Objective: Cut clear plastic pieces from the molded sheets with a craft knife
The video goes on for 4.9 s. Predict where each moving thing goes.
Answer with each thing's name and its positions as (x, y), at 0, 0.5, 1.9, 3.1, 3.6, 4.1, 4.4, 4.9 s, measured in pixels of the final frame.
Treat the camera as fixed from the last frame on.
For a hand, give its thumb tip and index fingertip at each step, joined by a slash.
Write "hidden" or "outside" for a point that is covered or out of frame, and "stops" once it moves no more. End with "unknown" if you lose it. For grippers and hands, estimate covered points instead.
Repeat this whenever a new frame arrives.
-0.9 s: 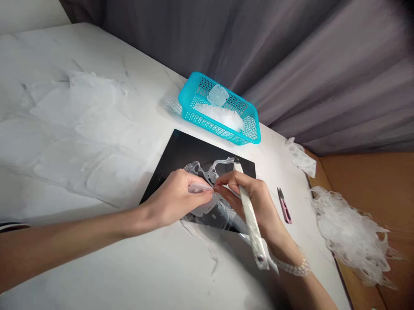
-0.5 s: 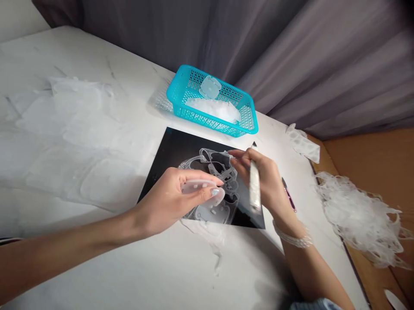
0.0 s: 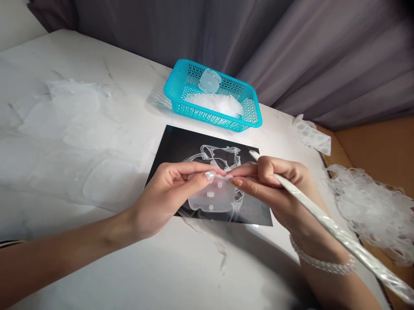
long silver craft knife: (323, 219) (327, 198) (295, 217) (273, 158) (306, 195) (245, 238) (236, 241) (234, 267)
small translucent plastic piece: (212, 192) (222, 170) (217, 174) hidden hidden hidden hidden hidden
clear molded plastic sheet: (213, 183) (213, 183) (213, 183) (209, 192) (202, 175) (197, 174) stops
left hand: (216, 171)/(228, 173) (199, 154)/(210, 163) (197, 161)/(212, 154) (179, 160)/(181, 164) (176, 194)/(188, 188) (176, 231)/(191, 206) (177, 233)/(192, 208) (176, 236)/(192, 208)
right hand: (232, 180)/(276, 190) (244, 167)/(285, 182) (240, 179)/(273, 189) (255, 144)/(270, 151) (289, 164)/(257, 159) (205, 214)/(197, 206) (201, 210)/(193, 205) (204, 224)/(192, 218)

